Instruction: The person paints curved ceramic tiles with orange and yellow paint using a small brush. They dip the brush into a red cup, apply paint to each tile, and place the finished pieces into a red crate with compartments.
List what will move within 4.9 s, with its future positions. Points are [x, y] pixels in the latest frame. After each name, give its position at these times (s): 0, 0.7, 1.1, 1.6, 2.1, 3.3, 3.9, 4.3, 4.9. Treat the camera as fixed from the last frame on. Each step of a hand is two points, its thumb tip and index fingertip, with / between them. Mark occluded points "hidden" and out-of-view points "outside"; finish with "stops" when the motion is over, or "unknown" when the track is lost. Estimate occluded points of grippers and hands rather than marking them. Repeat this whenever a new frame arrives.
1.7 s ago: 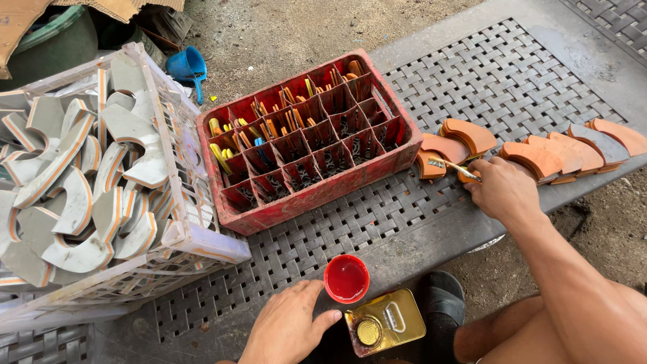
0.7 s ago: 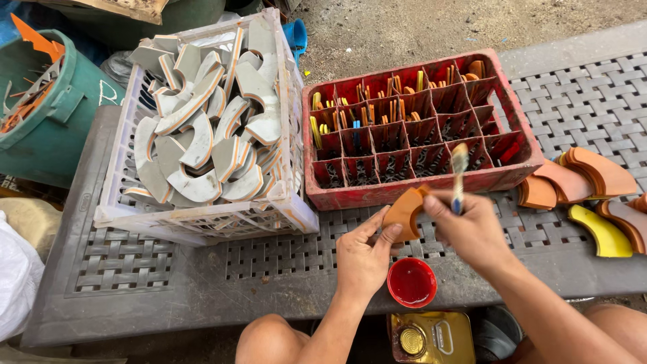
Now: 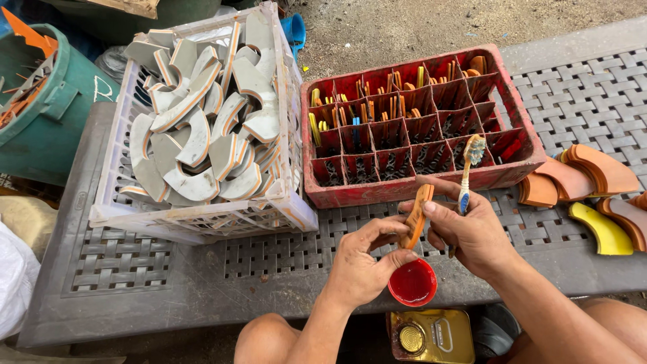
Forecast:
blue and white toothbrush: [466, 180] [421, 270] [441, 260] [440, 306] [490, 205] [448, 169] [409, 236] [417, 232] [446, 206]
pair of curved orange tiles: [417, 216] [350, 187] [357, 190] [362, 194] [375, 208] [389, 226] [383, 213] [391, 218] [396, 223]
left hand: [416, 257]/[408, 232] [360, 220]/[347, 205] [367, 224]/[353, 208] [371, 227]/[358, 211] [370, 230]/[368, 205] [380, 254]/[382, 219] [386, 242]/[357, 203] [389, 247]/[367, 208] [390, 253]/[375, 212]
right hand: [431, 203]/[420, 180] [450, 283]/[436, 264] [465, 284]/[458, 268] [460, 311]/[452, 305] [516, 223]/[500, 198] [455, 189]/[452, 168] [430, 244]/[419, 224] [439, 232]/[431, 213] [463, 214]/[456, 197]

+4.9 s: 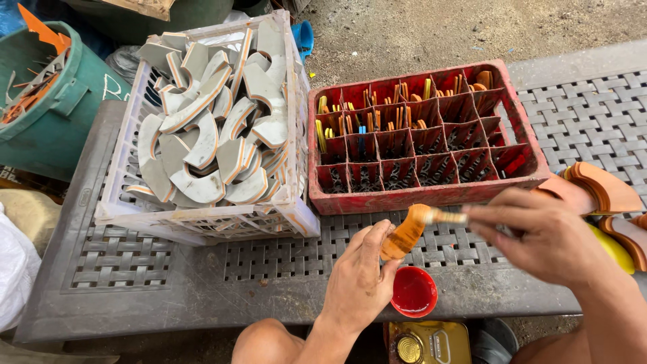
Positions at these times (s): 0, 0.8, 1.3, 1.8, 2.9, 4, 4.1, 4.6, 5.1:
blue and white toothbrush: [457, 217] [451, 265] [459, 242] [450, 207] [444, 244] [444, 226] [435, 232] [454, 216] [449, 214]
pair of curved orange tiles: [406, 233] [408, 254] [393, 235] [413, 255] [403, 245] [397, 218] [402, 220] [411, 227] [409, 224]
left hand: [399, 262]/[386, 221] [394, 275]/[382, 206] [394, 253]/[412, 233] [400, 268]/[431, 265] [390, 264]/[420, 256] [387, 244]/[377, 219] [388, 245]/[379, 220] [389, 250]/[388, 225] [390, 249]/[384, 223]
right hand: [474, 227]/[468, 209] [444, 273]/[445, 252] [425, 271]/[440, 241] [461, 226]/[457, 213] [464, 242]/[458, 225] [454, 236]/[455, 220] [450, 238]/[452, 223] [465, 223]/[467, 207] [453, 225]/[454, 208]

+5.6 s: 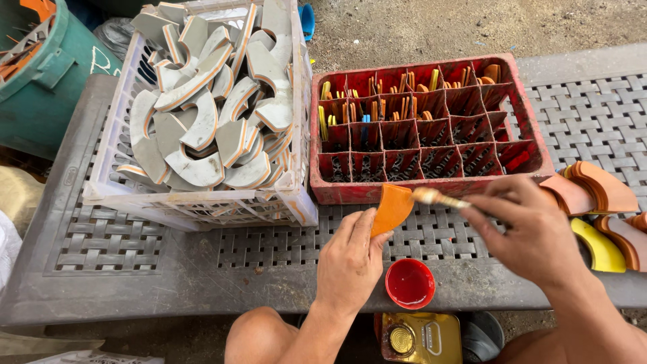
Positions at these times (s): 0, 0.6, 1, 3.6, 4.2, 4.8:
blue and white toothbrush: [455, 202] [477, 211] [440, 236] [453, 73] [585, 192] [555, 214]
pair of curved orange tiles: [392, 208] [390, 207] [371, 215] [446, 105] stops
pair of curved yellow tiles: [600, 247] [600, 247] [600, 247] hidden [590, 229] [578, 218]
left hand: [387, 236]/[372, 211] [396, 236]/[392, 215] [373, 241]/[383, 213] [449, 295]/[459, 296] [467, 335]/[463, 319] [470, 331]/[460, 316]
right hand: [464, 221]/[466, 205] [425, 245]/[446, 220] [389, 263]/[401, 238] [460, 98]/[463, 90] [574, 217]/[588, 212] [571, 232]/[571, 219]

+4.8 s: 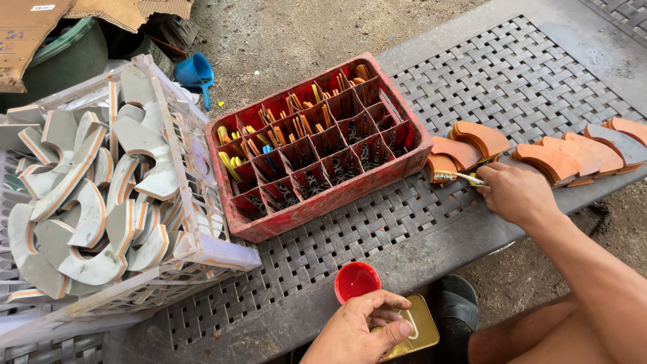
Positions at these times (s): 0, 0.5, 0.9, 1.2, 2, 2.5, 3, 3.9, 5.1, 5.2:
blue and white toothbrush: [467, 178] [453, 179] [404, 171] [363, 205] [376, 192] [373, 281] [374, 292] [392, 327] [366, 204] [364, 245]
pair of curved yellow tiles: [475, 180] [408, 237] [347, 220] [332, 230] [352, 233] [274, 222] [287, 226] [283, 224] [325, 247] [325, 247]
left hand: [411, 326]/[407, 310] [373, 272]/[381, 258] [330, 254]/[330, 240] [329, 247]/[326, 239] [352, 276]/[341, 259] [288, 258]/[273, 250] [298, 260]/[285, 250] [294, 259]/[280, 250] [309, 284]/[315, 248] [309, 284]/[315, 248]
right hand: [484, 189]/[481, 178] [416, 229]/[406, 202] [361, 203]/[360, 196] [343, 224]/[336, 210] [356, 216]/[342, 195] [393, 288]/[380, 271] [397, 295]/[381, 277] [410, 316]/[403, 318] [376, 227]/[366, 212] [373, 244]/[360, 232]

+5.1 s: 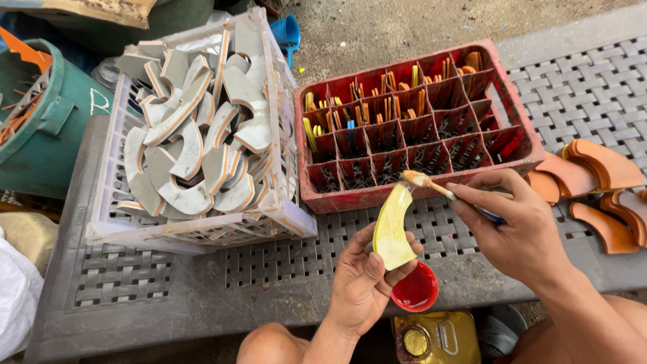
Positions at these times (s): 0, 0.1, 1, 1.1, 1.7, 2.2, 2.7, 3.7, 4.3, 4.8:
blue and white toothbrush: [448, 193] [437, 232] [438, 197] [462, 176] [411, 238] [433, 225] [464, 194] [434, 286] [446, 241] [447, 209]
pair of curved yellow tiles: [391, 226] [392, 226] [385, 226] [387, 231] [386, 218] [398, 224] [403, 229] [405, 263] [383, 239] [405, 255]
left hand: [375, 255]/[385, 224] [376, 256]/[385, 224] [372, 261]/[380, 227] [372, 263]/[379, 228] [389, 249]/[366, 219] [392, 257]/[375, 226] [396, 262]/[381, 228] [387, 284]/[396, 230] [376, 256]/[403, 230] [388, 270]/[420, 261]
right hand: [453, 218]/[446, 201] [447, 234]/[436, 219] [446, 216]/[440, 197] [467, 192]/[468, 172] [434, 250]/[427, 234] [455, 237]/[447, 220] [472, 210]/[467, 196] [464, 279]/[442, 255] [427, 276]/[442, 228] [457, 228]/[453, 214]

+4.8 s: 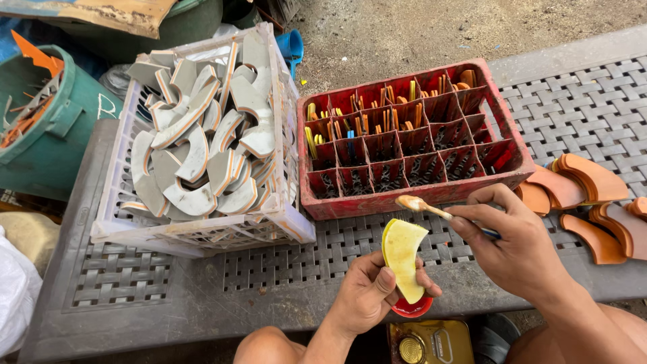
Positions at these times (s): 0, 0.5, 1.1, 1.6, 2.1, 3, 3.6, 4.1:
blue and white toothbrush: [443, 214] [429, 252] [433, 252] [441, 215] [453, 213] [437, 207] [434, 223] [481, 191]
pair of curved yellow tiles: [402, 258] [400, 257] [391, 254] [402, 259] [394, 235] [400, 231] [382, 223] [376, 227]
left hand: [385, 272]/[416, 264] [383, 271]/[415, 261] [377, 268]/[406, 251] [386, 274]/[415, 263] [400, 255]/[388, 231] [386, 252]/[377, 229] [381, 247]/[364, 224] [383, 247]/[365, 227]
right hand: [452, 233]/[449, 220] [448, 254]/[443, 240] [456, 248]/[451, 234] [456, 230]/[456, 216] [472, 221]/[477, 207] [452, 220]/[456, 209] [450, 234]/[451, 224] [451, 230]/[469, 191]

